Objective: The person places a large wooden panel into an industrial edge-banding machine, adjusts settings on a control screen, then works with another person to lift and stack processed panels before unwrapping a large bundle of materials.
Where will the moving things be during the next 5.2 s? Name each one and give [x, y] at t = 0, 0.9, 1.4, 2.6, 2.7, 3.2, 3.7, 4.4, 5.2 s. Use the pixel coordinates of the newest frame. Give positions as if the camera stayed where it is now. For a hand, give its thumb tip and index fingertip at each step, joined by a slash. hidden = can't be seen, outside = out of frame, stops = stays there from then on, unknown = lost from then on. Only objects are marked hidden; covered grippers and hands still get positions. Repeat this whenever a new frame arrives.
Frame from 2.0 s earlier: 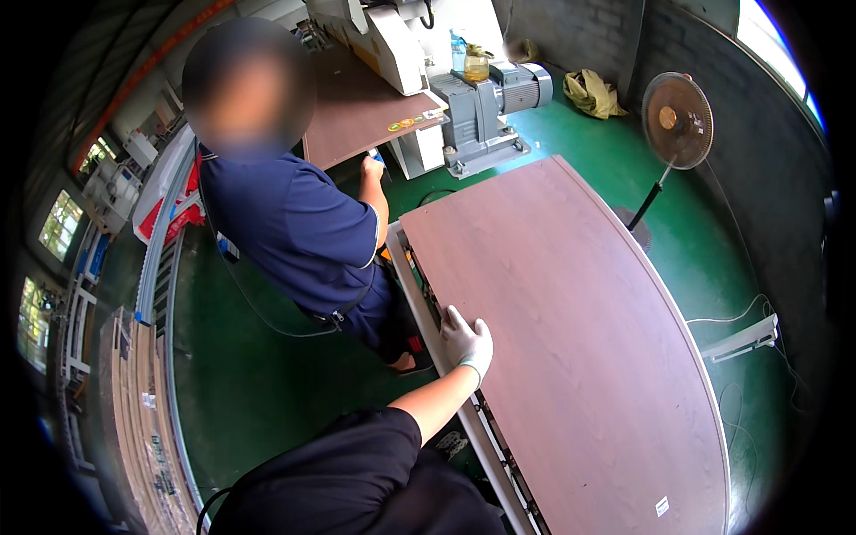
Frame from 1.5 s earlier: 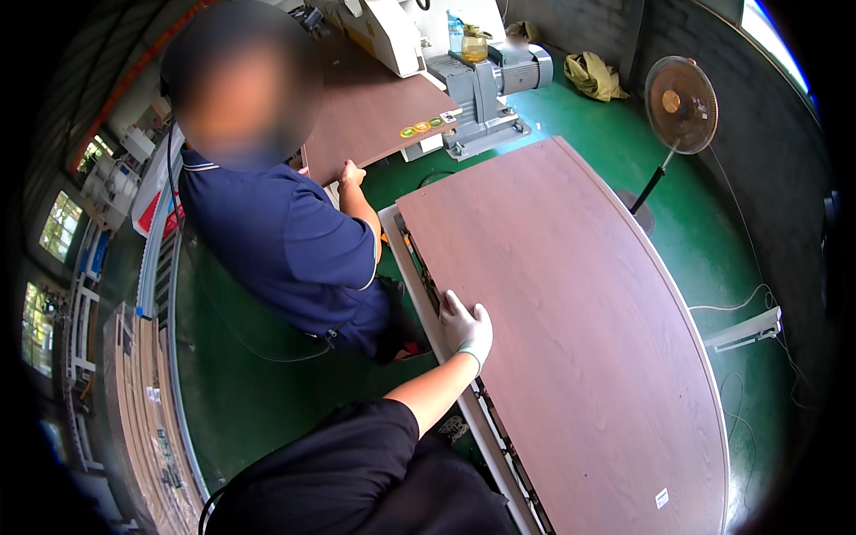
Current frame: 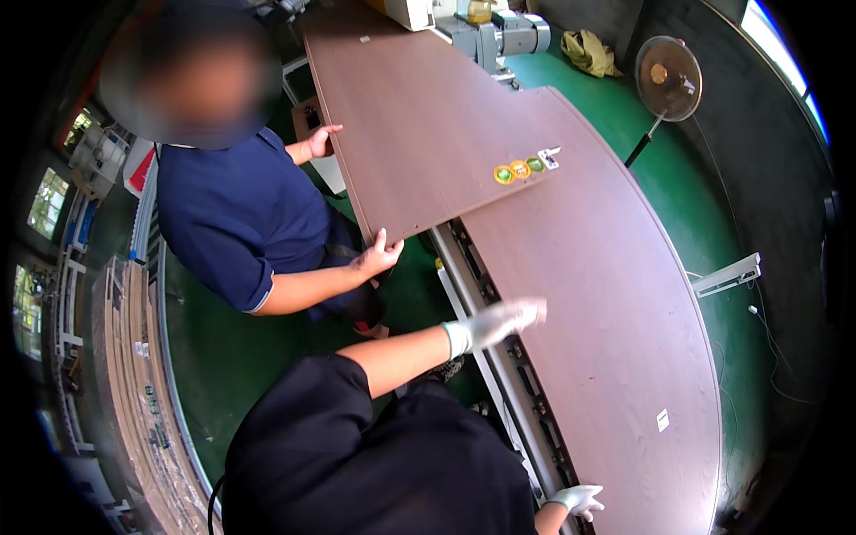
large brown wooden panel with round stickers: [401, 114] [401, 114] [401, 114] [401, 114] [401, 114] [401, 114] [401, 114] [401, 114] [572, 429]
left hand: [519, 309]/[529, 300] [404, 432]/[406, 424] [371, 528]/[365, 527] outside outside outside outside outside outside/[457, 522]
right hand: [598, 486]/[601, 503] [609, 515]/[624, 514] [603, 512]/[622, 509] outside outside outside outside outside outside

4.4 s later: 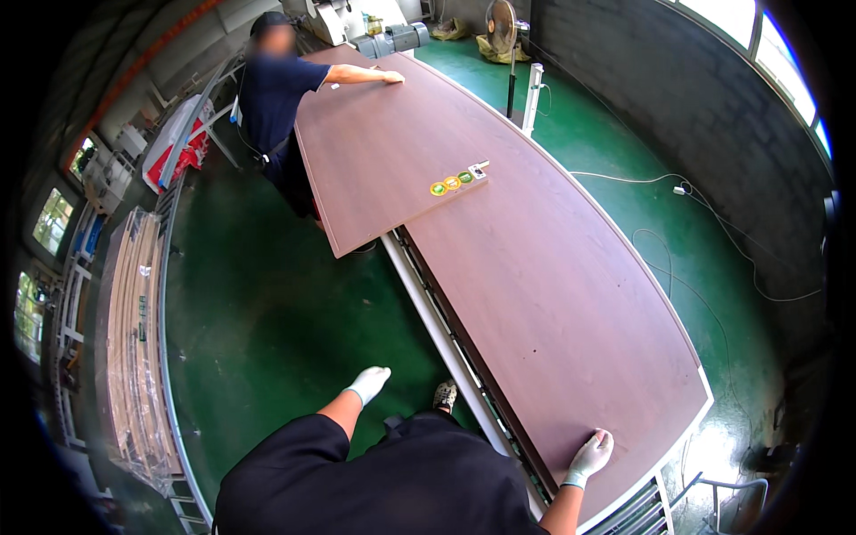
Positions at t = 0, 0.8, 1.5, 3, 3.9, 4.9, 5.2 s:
large brown wooden panel with round stickers: [368, 136] [366, 141] [402, 160] [503, 211] [566, 253] [614, 250] [617, 238]
left hand: [384, 370]/[382, 378] [321, 270]/[328, 279] [399, 317]/[404, 324] [407, 252]/[379, 264] [461, 261]/[461, 229] [570, 342]/[575, 335] [570, 341]/[579, 336]
right hand: [600, 431]/[594, 433] [598, 424]/[594, 428] [543, 346]/[546, 337] [619, 475]/[642, 484] [613, 458]/[639, 464] [680, 299]/[677, 315] [678, 298]/[676, 317]

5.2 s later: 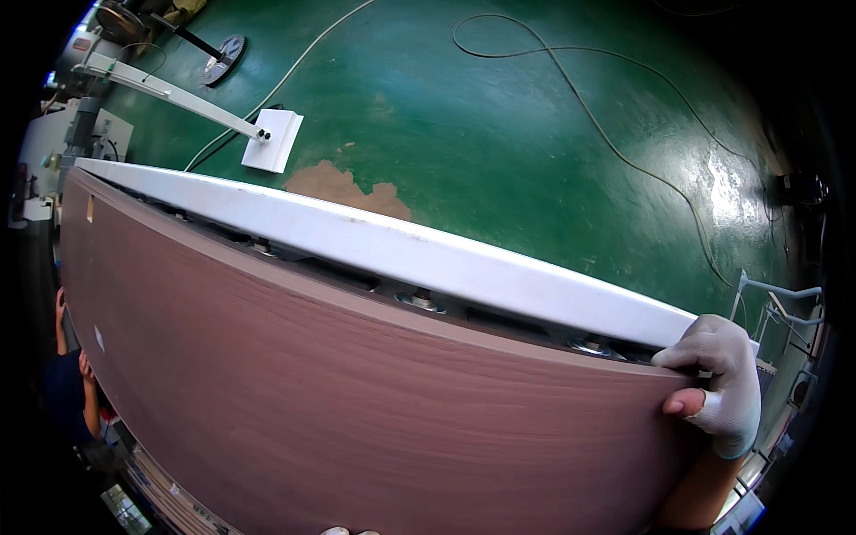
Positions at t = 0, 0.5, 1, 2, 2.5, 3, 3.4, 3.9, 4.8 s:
large brown wooden panel with round stickers: [294, 401] [232, 451] [238, 380] outside outside outside outside outside outside
left hand: outside outside/[423, 525] outside outside outside outside outside outside outside
right hand: [669, 397]/[667, 365] [692, 334]/[696, 317] [688, 357]/[715, 321] outside/[607, 534] outside outside outside outside outside

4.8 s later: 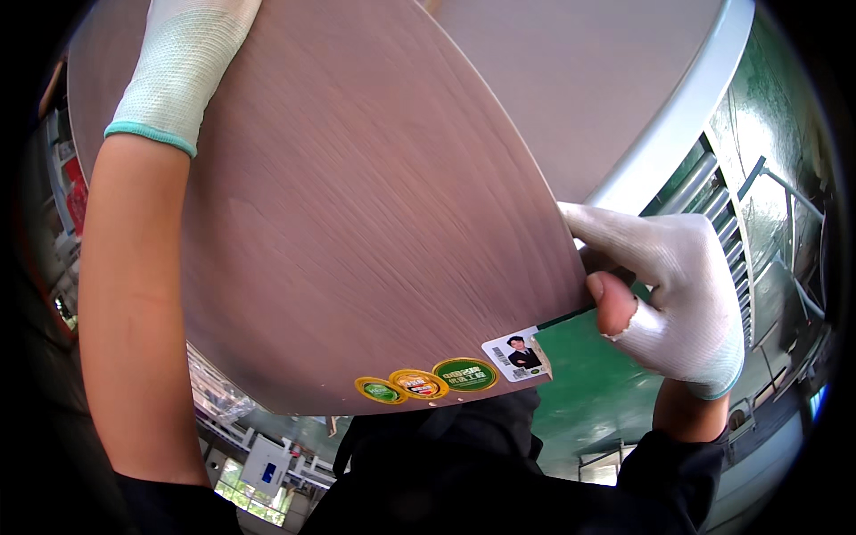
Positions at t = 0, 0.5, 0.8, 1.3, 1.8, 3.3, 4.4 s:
large brown wooden panel with round stickers: [288, 160] [265, 141] [241, 120] [204, 84] [174, 26] outside hidden
left hand: outside outside outside [250, 317]/[210, 298] [249, 336]/[278, 308] [159, 33]/[141, 57] [273, 349]/[282, 346]
right hand: [580, 281]/[558, 208] [535, 285]/[551, 261] [540, 276]/[563, 258] [534, 249]/[548, 235] [550, 296]/[599, 242] outside outside

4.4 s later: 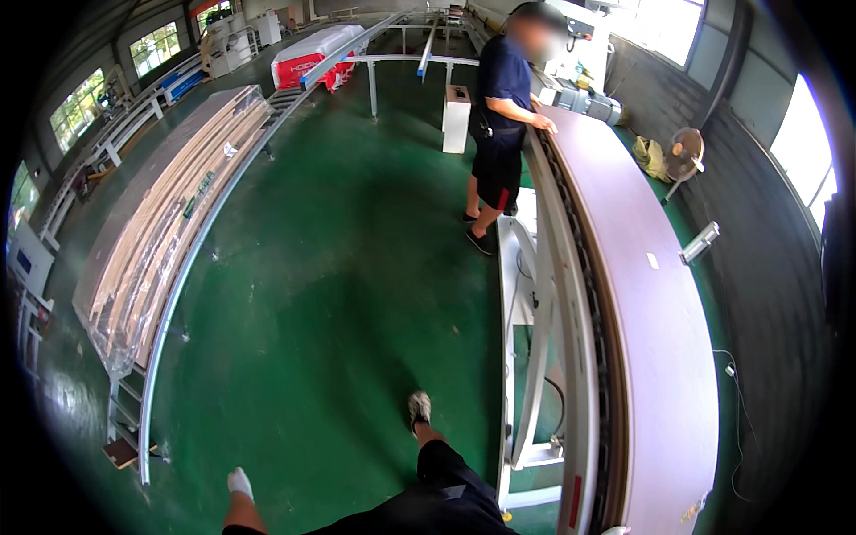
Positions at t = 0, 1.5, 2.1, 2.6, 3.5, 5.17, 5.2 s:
left hand: [239, 466]/[243, 471] [245, 190]/[245, 196] [259, 120]/[258, 126] [291, 91]/[290, 95] [328, 62]/[328, 63] [320, 67]/[321, 69] [319, 67]/[319, 69]
right hand: [629, 518]/[636, 527] [327, 140]/[328, 142] [327, 81]/[336, 72] [348, 63]/[356, 57] [362, 45]/[367, 42] [332, 44]/[334, 45] [333, 45]/[334, 46]

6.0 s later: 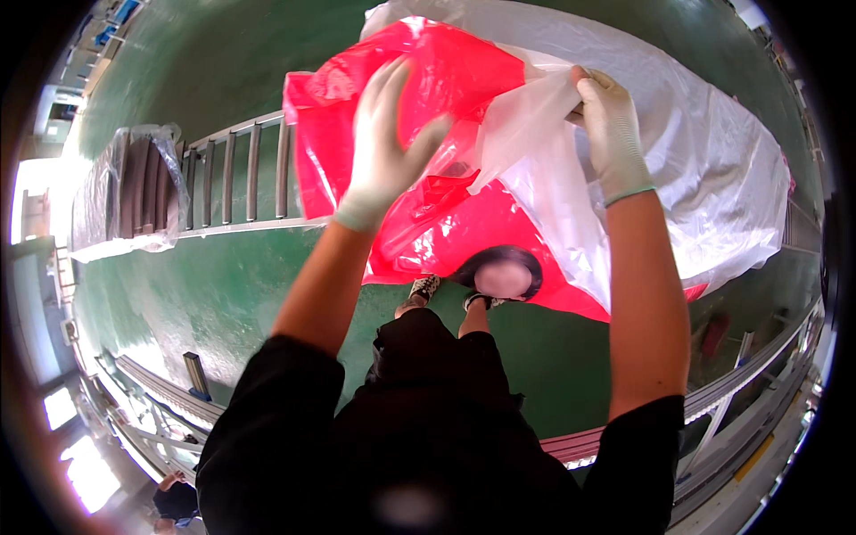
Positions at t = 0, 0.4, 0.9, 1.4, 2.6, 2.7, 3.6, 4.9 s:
red and white plastic cover sheet: [562, 174] [578, 169] [588, 157] [593, 74] [717, 161] [717, 161] [760, 190] [758, 129]
left hand: [447, 123]/[411, 71] [405, 262]/[404, 242] [529, 233]/[535, 220] outside [740, 226]/[723, 227] [745, 219]/[732, 221] [795, 250]/[789, 244] [784, 194]/[782, 184]
right hand: [580, 78]/[567, 88] [635, 295]/[645, 287] [674, 287]/[669, 273] [749, 88]/[743, 69] [693, 340]/[690, 332] [701, 334]/[698, 326] [744, 256]/[740, 252] unknown

